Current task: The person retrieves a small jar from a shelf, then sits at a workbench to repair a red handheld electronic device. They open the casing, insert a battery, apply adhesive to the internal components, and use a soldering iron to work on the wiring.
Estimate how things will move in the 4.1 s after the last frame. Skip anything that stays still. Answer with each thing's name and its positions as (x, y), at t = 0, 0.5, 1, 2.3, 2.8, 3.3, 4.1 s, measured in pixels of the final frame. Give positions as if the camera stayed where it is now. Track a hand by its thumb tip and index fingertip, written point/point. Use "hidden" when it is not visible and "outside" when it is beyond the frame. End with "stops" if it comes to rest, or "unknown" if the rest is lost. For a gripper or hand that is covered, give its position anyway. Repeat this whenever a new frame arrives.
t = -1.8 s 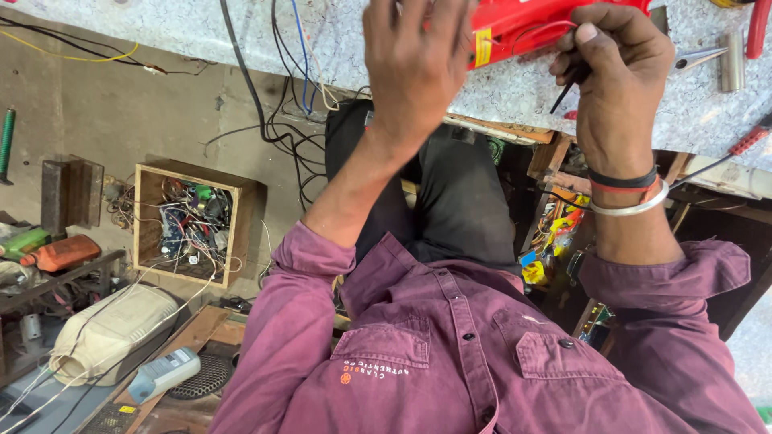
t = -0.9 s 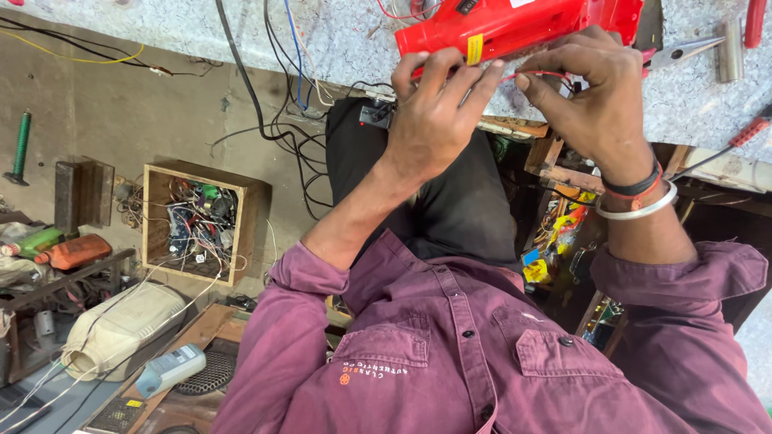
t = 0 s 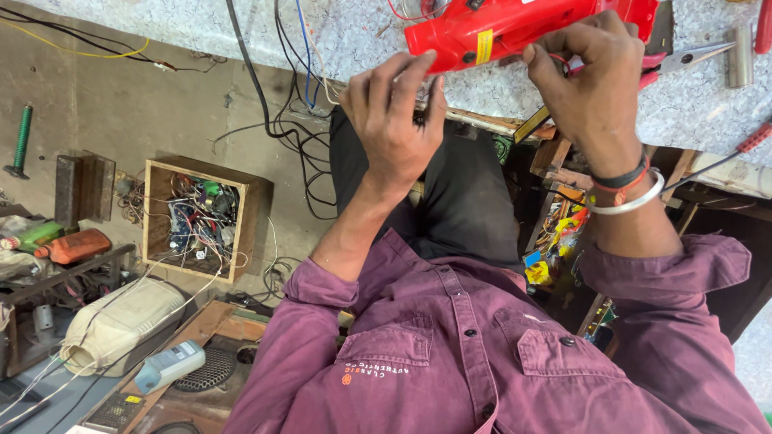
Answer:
red plastic torch body: (519, 27) (517, 17) (517, 14) (505, 16) (503, 29) (500, 34) (507, 29)
black-framed LED strip panel: (532, 123) (522, 125) (515, 131) (498, 131) (495, 121) (528, 133) hidden
left hand: (443, 79)/(431, 54) (476, 85)/(472, 53) (485, 76)/(456, 22) (464, 83)/(427, 16) (506, 119)/(497, 98) (526, 118)/(520, 105) (462, 77)/(481, 3)
right hand: (539, 60)/(546, 55) (531, 48)/(536, 44) (533, 50)/(532, 39) (519, 72)/(514, 59) (513, 67)/(523, 53) (516, 136)/(546, 101) (554, 79)/(542, 50)

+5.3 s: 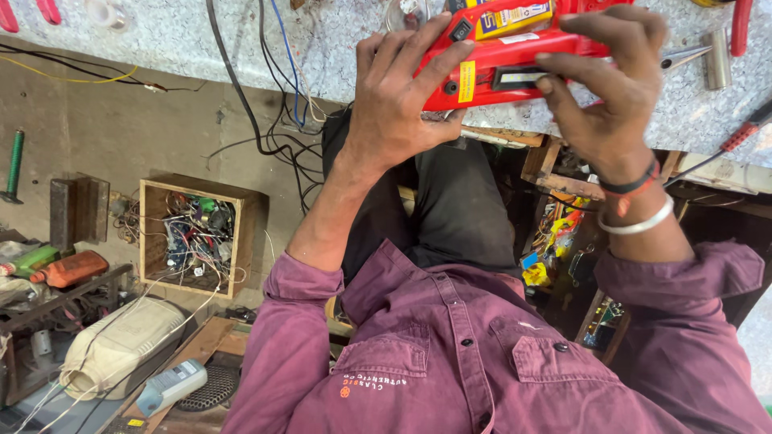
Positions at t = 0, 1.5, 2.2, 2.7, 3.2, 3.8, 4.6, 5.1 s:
red plastic torch body: (501, 58) (490, 61) (493, 57) (487, 74) (490, 75) (473, 73) stops
black-framed LED strip panel: (521, 78) (511, 81) (509, 78) (504, 79) (507, 80) (500, 81) stops
left hand: (456, 109)/(466, 42) (460, 101)/(478, 80) (483, 82)/(486, 54) (482, 86)/(479, 53) (480, 91)/(482, 66) (483, 129)/(473, 103) (498, 167)/(464, 101) (509, 163)/(460, 91)
right hand: (533, 86)/(536, 65) (541, 77)/(556, 47) (542, 77)/(558, 41) (547, 80)/(547, 72) (542, 78)/(545, 65) (601, 73)/(608, 58) (535, 141)/(543, 95) (541, 128)/(541, 73)

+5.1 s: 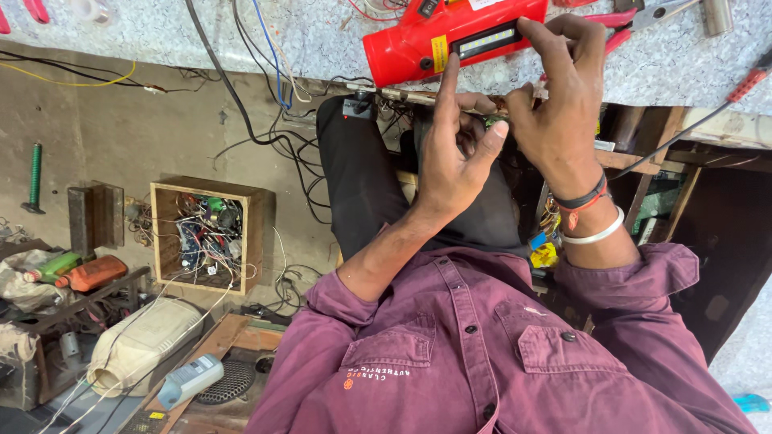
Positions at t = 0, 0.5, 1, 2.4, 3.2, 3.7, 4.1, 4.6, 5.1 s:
red plastic torch body: (458, 34) (456, 34) (456, 31) (453, 33) (447, 39) (446, 36) (446, 37) (453, 34) (467, 6)
left hand: (504, 129)/(449, 58) (502, 130)/(452, 59) (502, 129)/(451, 61) (499, 126)/(451, 61) (500, 132)/(456, 68) (503, 136)/(438, 62) (497, 136)/(442, 64) (480, 128)/(444, 74) (449, 82)/(444, 47)
right hand: (535, 91)/(530, 30) (543, 74)/(537, 33) (537, 61)/(538, 35) (526, 52)/(533, 25) (513, 69)/(529, 25) (520, 66)/(524, 27) (514, 84)/(513, 25) (479, 77)/(470, 49) (475, 96)/(482, 61)

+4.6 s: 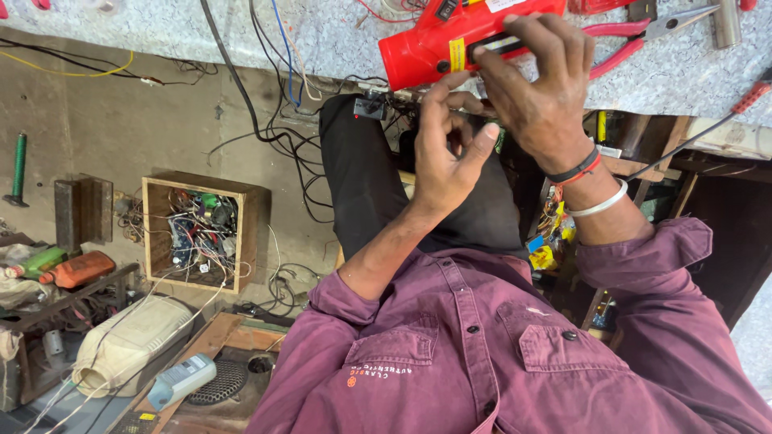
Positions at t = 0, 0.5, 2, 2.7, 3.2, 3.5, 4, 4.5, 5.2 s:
red plastic torch body: (470, 36) (490, 9) (491, 73) (491, 73) (510, 57) (496, 43) (500, 32) (496, 32) (495, 42)
black-framed LED strip panel: (499, 47) (494, 49) (506, 61) (506, 61) (506, 61) (506, 61) (506, 61) (506, 61) (479, 34)
yellow adhesive tube: hidden hidden hidden (643, 251) (598, 168) (559, 96) (537, 83) (563, 80) (639, 131)
dark wooden drawer with plastic packets: hidden hidden (674, 372) (682, 298) stops
left hand: (495, 131)/(460, 75) (467, 84)/(466, 49) (530, 181)/(583, 155) (523, 203)/(568, 182) (462, 99)/(480, 62) (488, 123)/(480, 79) (464, 97)/(462, 25) (462, 94)/(461, 29) (492, 54)/(477, 13)
right hand: (493, 80)/(487, 52) (490, 99)/(500, 64) (674, 267)/(662, 276) (640, 280)/(660, 275) unknown

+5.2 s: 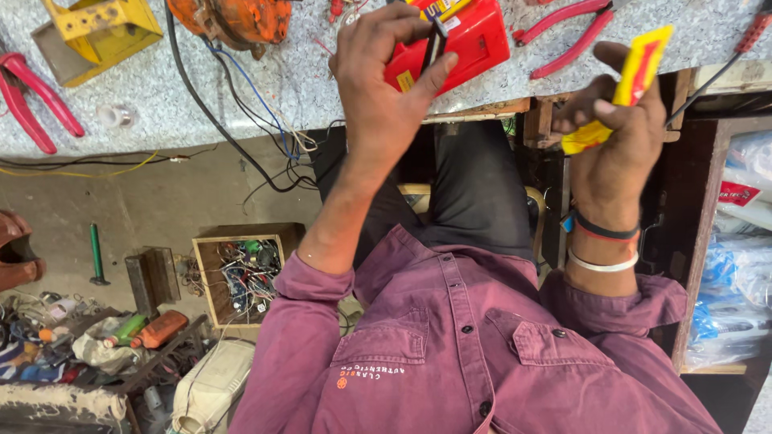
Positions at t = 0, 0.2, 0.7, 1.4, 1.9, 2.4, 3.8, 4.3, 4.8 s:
red plastic torch body: (452, 51) (448, 57) (430, 68) stops
black-framed LED strip panel: (433, 51) (431, 53) (411, 105) (463, 87) (463, 87) (463, 87) (414, 97) (420, 97) (427, 97)
yellow adhesive tube: (625, 94) (629, 96) (585, 91) (548, 98) (644, 155) outside (507, 127) (508, 118) (519, 112)
left hand: (453, 63)/(425, 33) (446, 68)/(417, 33) (427, 84)/(395, 87) (479, 128)/(460, 110) (556, 116)/(552, 119) (642, 30)/(652, 17) (425, 109)/(402, 78) (431, 114)/(404, 80) (433, 115)/(410, 80)
right hand: (601, 109)/(595, 56) (618, 102)/(609, 62) (601, 81)/(571, 79) (507, 98)/(524, 77) (598, 122)/(619, 104) outside (473, 89)/(505, 61) (474, 76)/(494, 73) (487, 71)/(509, 71)

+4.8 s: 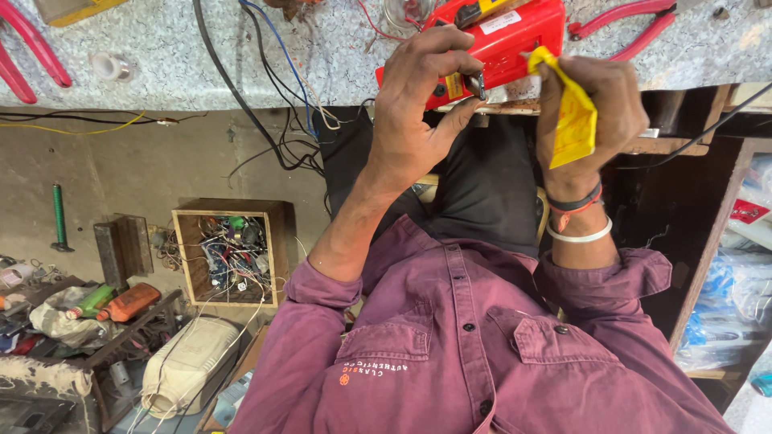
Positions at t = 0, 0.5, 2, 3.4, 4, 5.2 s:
yellow adhesive tube: (571, 111) (582, 102) (543, 119) (542, 111) (596, 83) (564, 99)
left hand: (478, 104)/(467, 63) (485, 100)/(475, 60) (487, 100)/(478, 61) (488, 99)/(482, 60) stops
right hand: (542, 63)/(567, 65) (558, 52)/(576, 57) (523, 70)/(537, 70) (518, 64)/(528, 70) (568, 60)/(571, 59) (531, 68)/(538, 60)

